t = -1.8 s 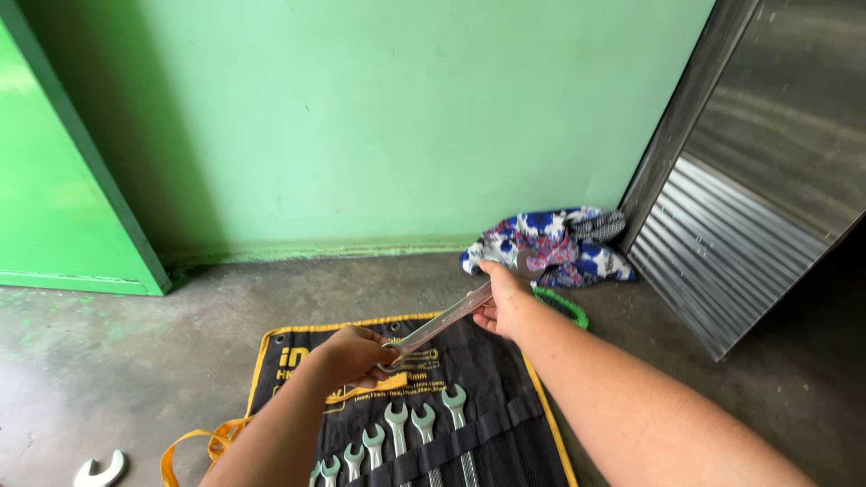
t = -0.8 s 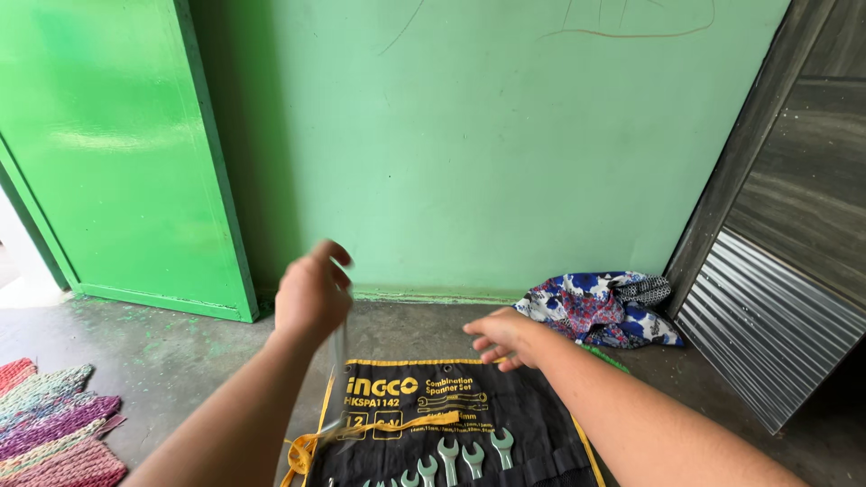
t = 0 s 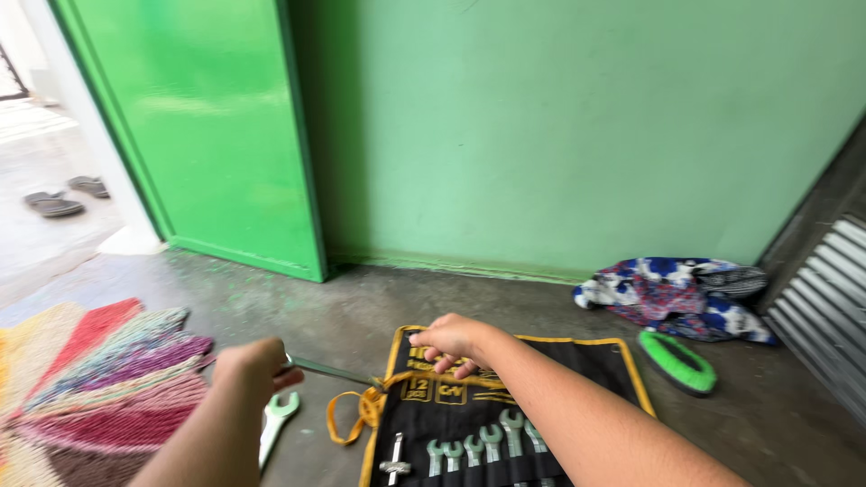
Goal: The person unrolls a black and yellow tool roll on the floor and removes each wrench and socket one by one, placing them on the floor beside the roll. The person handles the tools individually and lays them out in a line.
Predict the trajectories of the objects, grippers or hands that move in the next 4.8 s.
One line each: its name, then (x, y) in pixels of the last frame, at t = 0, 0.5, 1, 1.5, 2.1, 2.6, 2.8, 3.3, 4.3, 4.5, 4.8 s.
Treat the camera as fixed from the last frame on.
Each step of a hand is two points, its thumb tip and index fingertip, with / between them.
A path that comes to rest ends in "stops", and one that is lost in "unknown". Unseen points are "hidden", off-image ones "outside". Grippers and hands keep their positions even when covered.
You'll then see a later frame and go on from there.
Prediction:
large silver combination wrench: (325, 369) (305, 421) (278, 464) outside (274, 451) (274, 451) (274, 451) hidden hidden hidden hidden
silver combination wrench: (583, 463) (583, 463) (583, 463) (583, 463) (583, 463) (583, 463) (583, 463) (583, 463) (593, 400) (597, 385) (606, 377)
left hand: (278, 350)/(282, 358) (248, 460)/(249, 468) outside outside (262, 388)/(264, 396) (443, 345)/(439, 355) (509, 366)/(508, 375) (553, 419)/(541, 424) (566, 355)/(562, 386) (567, 335)/(573, 361) (578, 333)/(574, 341)
right hand: (413, 339)/(421, 343) (343, 379)/(354, 381) (340, 396)/(352, 397) (353, 393)/(360, 396) (417, 358)/(425, 362) (605, 370)/(612, 374) (675, 396)/(682, 401) (668, 422)/(676, 428) (585, 360)/(576, 381) (594, 351)/(581, 358) (589, 336)/(584, 337)

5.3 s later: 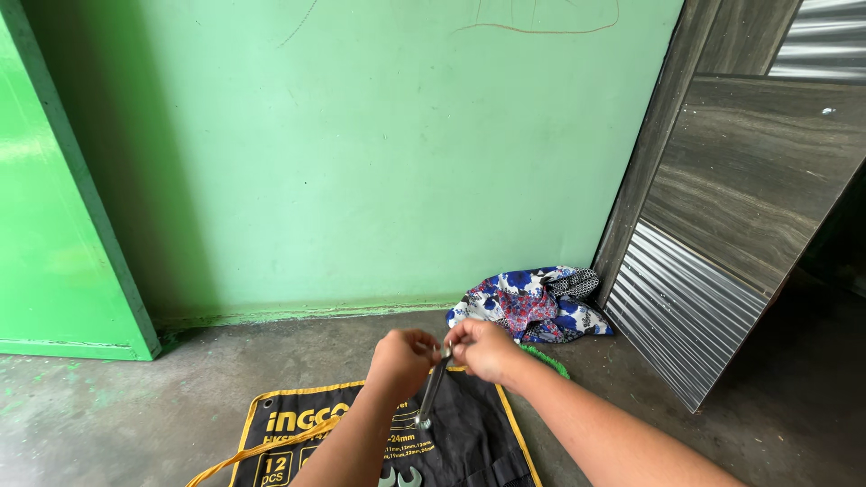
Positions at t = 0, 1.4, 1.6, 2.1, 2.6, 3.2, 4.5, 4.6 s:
silver combination wrench: (433, 387) (326, 394) (315, 368) (234, 399) (193, 455) outside outside outside
left hand: (434, 355)/(435, 351) (344, 322)/(352, 318) (315, 290)/(319, 283) (217, 291)/(218, 289) (228, 375)/(228, 402) (170, 461)/(176, 477) outside outside
right hand: (455, 349)/(448, 347) (374, 439)/(383, 387) (312, 422)/(357, 368) (254, 370)/(258, 392) (205, 433)/(207, 429) (161, 471)/(166, 452) outside outside

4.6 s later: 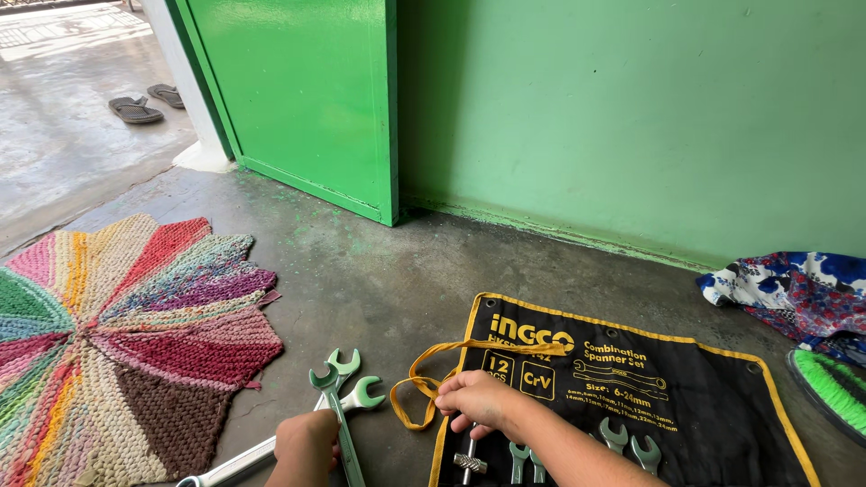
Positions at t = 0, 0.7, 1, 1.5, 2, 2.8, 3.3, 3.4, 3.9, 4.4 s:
large silver combination wrench: (272, 445) (272, 445) (272, 445) (291, 427) (275, 433) (285, 425) stops
silver combination wrench: (344, 438) (368, 421) (369, 383) (369, 397) (362, 409) (365, 431) (359, 444) (341, 438) (219, 465) (246, 441)
left hand: (332, 426)/(330, 437) (368, 402)/(360, 411) (362, 380)/(358, 383) (364, 388)/(356, 386) (353, 395)/(349, 397) (339, 392)/(330, 386) (363, 449)/(353, 442) (358, 419)/(335, 423) (213, 482)/(213, 471) (337, 404)/(321, 390)
right hand: (441, 401)/(440, 397) (454, 411)/(456, 402) (470, 426)/(471, 418) (487, 435)/(487, 427) (477, 431)/(478, 423) (478, 428)/(479, 415) (447, 422)/(452, 408) (433, 422)/(438, 405) (437, 425)/(443, 407) (479, 424)/(484, 400)

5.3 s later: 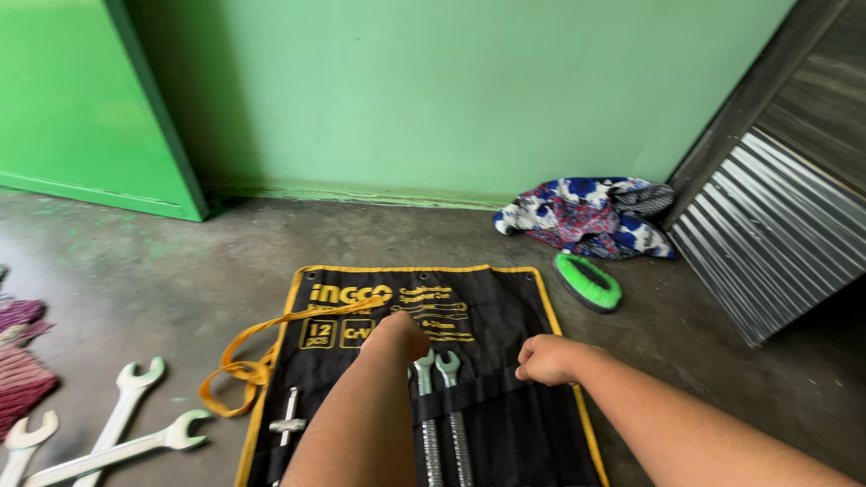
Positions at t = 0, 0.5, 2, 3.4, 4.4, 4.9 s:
silver combination wrench: (428, 417) (428, 417) (423, 340) (426, 352) (429, 345) (419, 226)
left hand: (411, 343)/(409, 338) (417, 362)/(415, 350) (424, 286)/(401, 256) (413, 307)/(407, 312) (380, 328)/(381, 324) (369, 331)/(366, 329)
right hand: (519, 374)/(523, 363) (490, 382)/(488, 360) (472, 396)/(466, 368) (430, 300)/(420, 294) (432, 289)/(429, 278) (450, 174)/(448, 163)

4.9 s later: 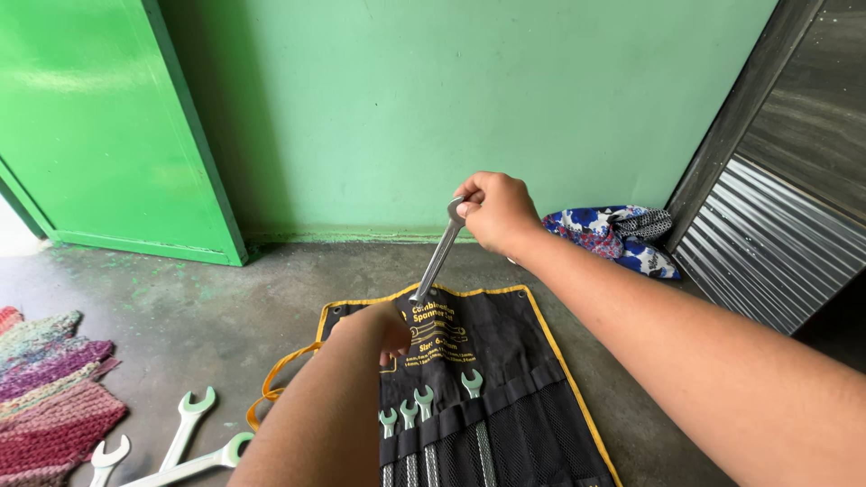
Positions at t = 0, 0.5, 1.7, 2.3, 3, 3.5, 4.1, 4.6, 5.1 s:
silver combination wrench: (438, 256) (424, 294) (273, 330) (167, 404) outside outside (202, 465) stops
left hand: (397, 354)/(394, 353) (420, 345)/(409, 324) (269, 340)/(275, 347) (170, 412)/(173, 429) outside outside (199, 455)/(196, 462) (230, 393)/(224, 400) (334, 358)/(325, 368)
right hand: (462, 211)/(460, 202) (455, 234)/(454, 231) (351, 340)/(359, 341) (259, 398)/(268, 380) (262, 402)/(271, 374) (260, 398)/(268, 366) (281, 394)/(286, 362) (331, 389)/(336, 358) (425, 373)/(429, 346)

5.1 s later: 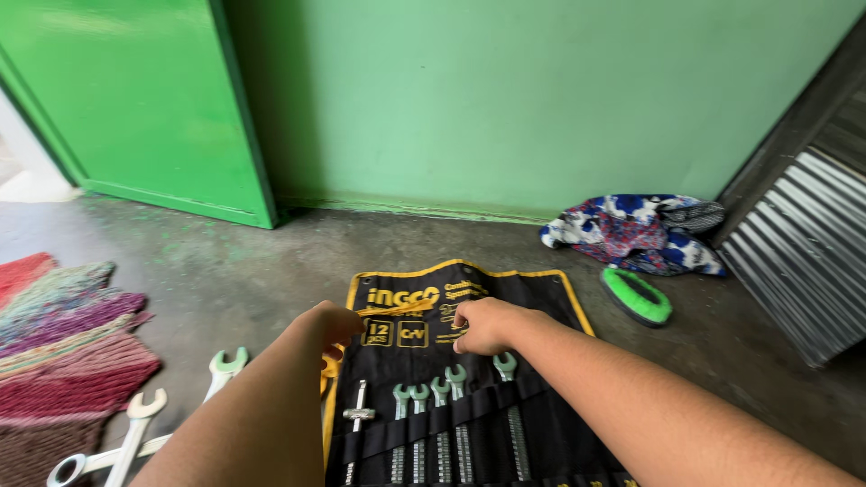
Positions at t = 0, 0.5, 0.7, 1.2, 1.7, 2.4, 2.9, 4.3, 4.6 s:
silver combination wrench: (516, 422) (516, 422) (516, 422) (516, 422) (516, 423) (526, 416) (525, 388) (485, 287) (445, 349)
left hand: (362, 326)/(352, 335) (448, 349)/(431, 345) (468, 344)/(458, 339) (464, 361)/(474, 341) (462, 361)/(477, 347) (444, 357)/(452, 349) (448, 347)/(450, 339) (480, 325)/(474, 288) (465, 339)/(473, 335)
right hand: (458, 351)/(462, 324) (537, 355)/(536, 330) (543, 359)/(539, 336) (530, 370)/(515, 348) (500, 382)/(510, 363) (519, 379)/(528, 368) (522, 330)/(537, 310) (495, 237)/(516, 222) (469, 236)/(478, 225)

